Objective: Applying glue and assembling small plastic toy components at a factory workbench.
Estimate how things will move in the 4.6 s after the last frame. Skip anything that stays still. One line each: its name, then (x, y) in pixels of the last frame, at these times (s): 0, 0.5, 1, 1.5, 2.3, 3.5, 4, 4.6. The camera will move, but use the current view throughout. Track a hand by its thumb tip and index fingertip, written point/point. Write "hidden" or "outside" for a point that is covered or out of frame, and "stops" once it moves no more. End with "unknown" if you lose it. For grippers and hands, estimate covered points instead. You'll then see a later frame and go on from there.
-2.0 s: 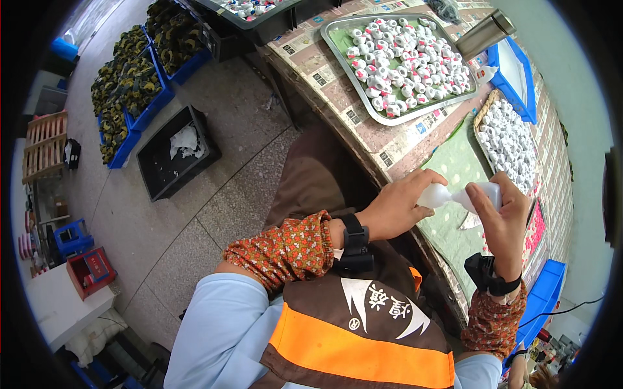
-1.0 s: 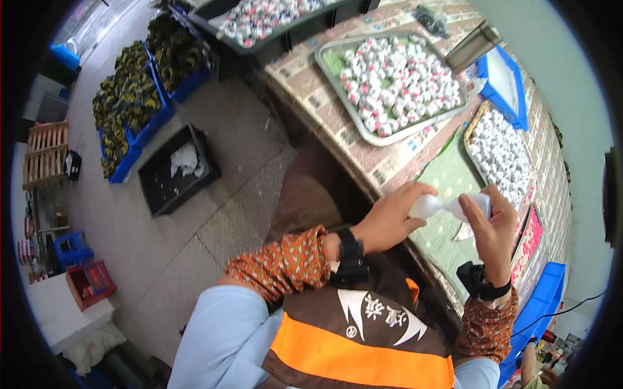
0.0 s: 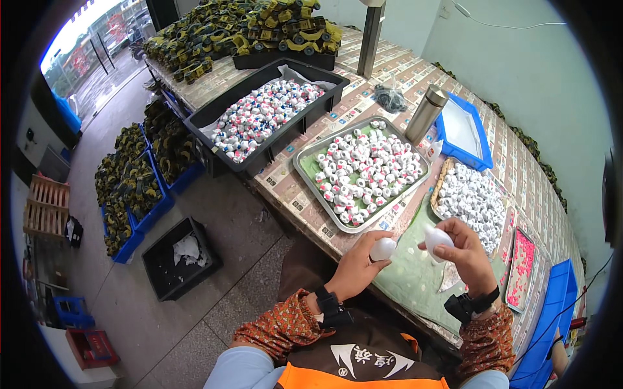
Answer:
small round white squeeze bottle: (383, 249) (342, 232) (336, 227) (336, 228) (329, 226) (368, 251) (384, 276) (394, 285)
translucent glue bottle with red label: (439, 243) (400, 123) (375, 98) (381, 95) (362, 90) (362, 90) (362, 90) hidden
second translucent glue bottle with red label: (434, 149) (434, 149) (434, 149) (434, 149) (434, 149) (428, 246) (425, 282) (433, 281)
left hand: (388, 262)/(388, 236) (351, 243)/(346, 216) (346, 235)/(340, 211) (345, 235)/(341, 210) (339, 234)/(333, 209) (371, 263)/(374, 233) (382, 287)/(392, 259) (391, 298)/(396, 271)
right hand: (434, 250)/(434, 232) (398, 117)/(400, 115) (367, 97)/(373, 99) (375, 95)/(381, 88) (443, 164)/(452, 157) (423, 261)/(422, 240) (420, 296)/(422, 274) (422, 286)/(441, 282)

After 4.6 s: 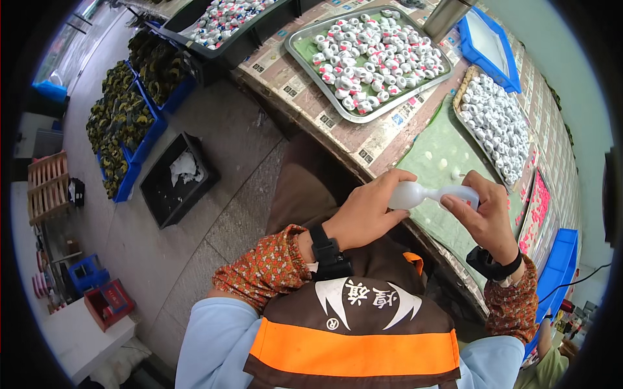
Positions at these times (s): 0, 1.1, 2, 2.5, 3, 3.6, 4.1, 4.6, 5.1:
left hand: (403, 212)/(410, 177) (413, 218)/(422, 184) (414, 216)/(422, 184) (413, 214)/(420, 182) stops
right hand: (443, 201)/(465, 201) (455, 192)/(471, 200) (454, 185)/(467, 200) stops

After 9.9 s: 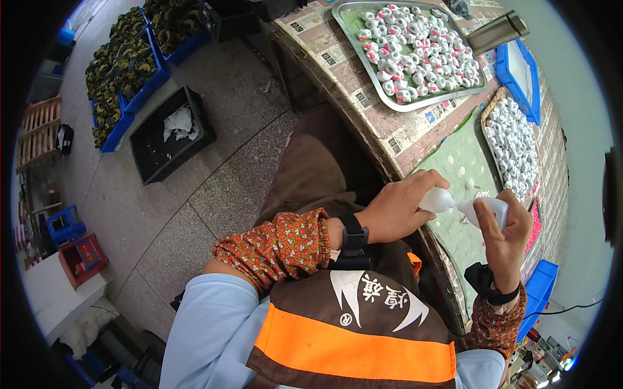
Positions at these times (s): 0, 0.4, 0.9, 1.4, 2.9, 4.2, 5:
small round white squeeze bottle: (437, 200) (438, 200) (438, 201) (427, 186) (160, 68) (178, 120) (189, 119)
second translucent glue bottle with red label: (487, 212) (487, 213) (486, 214) (487, 194) outside outside outside
left hand: (431, 213)/(443, 186) (431, 214)/(443, 186) (432, 215)/(444, 187) (427, 203)/(437, 172) (178, 72)/(159, 49) (194, 123)/(173, 106) (203, 121)/(183, 106)
right hand: (478, 199)/(489, 217) (479, 200)/(491, 217) (478, 202)/(489, 217) (480, 188)/(480, 198) outside outside outside

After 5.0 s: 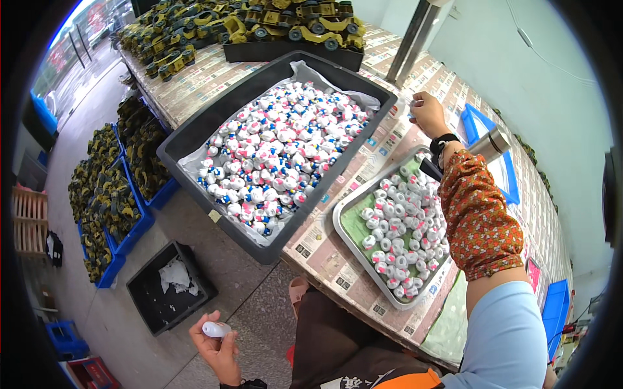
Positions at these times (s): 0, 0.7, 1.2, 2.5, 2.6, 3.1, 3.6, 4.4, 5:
small round white squeeze bottle: (216, 330) (283, 336) (411, 357) (453, 371) (453, 372) (457, 371) (456, 370) (455, 369) (453, 374)
small white nozzle cap: hidden (476, 314) (473, 313) (483, 374) (482, 375) (479, 373) hidden hidden hidden
left hand: (231, 331)/(204, 315) (299, 341)/(279, 315) (412, 369)/(423, 342) (448, 381)/(464, 360) (448, 382)/(465, 361) (450, 381)/(468, 360) (451, 381)/(467, 360) stops
right hand: (413, 108)/(412, 98) (508, 282)/(508, 280) (464, 311)/(468, 300) (467, 374)/(473, 367) (466, 374)/(474, 368) (470, 367)/(473, 369) (465, 367)/(469, 370) (466, 365)/(470, 370) (466, 371)/(471, 372)

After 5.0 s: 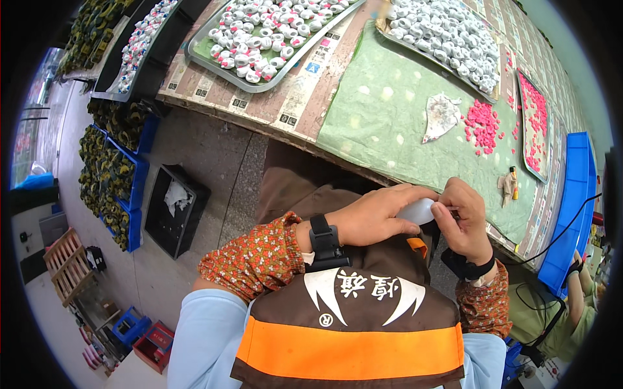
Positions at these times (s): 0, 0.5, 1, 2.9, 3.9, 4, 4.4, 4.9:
small round white squeeze bottle: (417, 212) (420, 205) (411, 215) (434, 186) (452, 198) (459, 191) (485, 176) (484, 184)
small white nozzle cap: hidden (441, 201) hidden hidden hidden (480, 187) (505, 175) (499, 178)
left hand: (414, 231)/(433, 195) (414, 223)/(435, 184) (408, 236)/(432, 201) (432, 201)/(447, 167) (448, 213)/(473, 179) (452, 209)/(479, 173) (452, 174)/(474, 142) (412, 140)/(426, 121)
right hand: (434, 205)/(445, 209) (439, 201)/(447, 208) (426, 214)/(438, 216) (453, 177)/(450, 193) (468, 189)/(474, 202) (466, 192)/(473, 198) (480, 179)/(487, 167) (478, 184)/(486, 170)

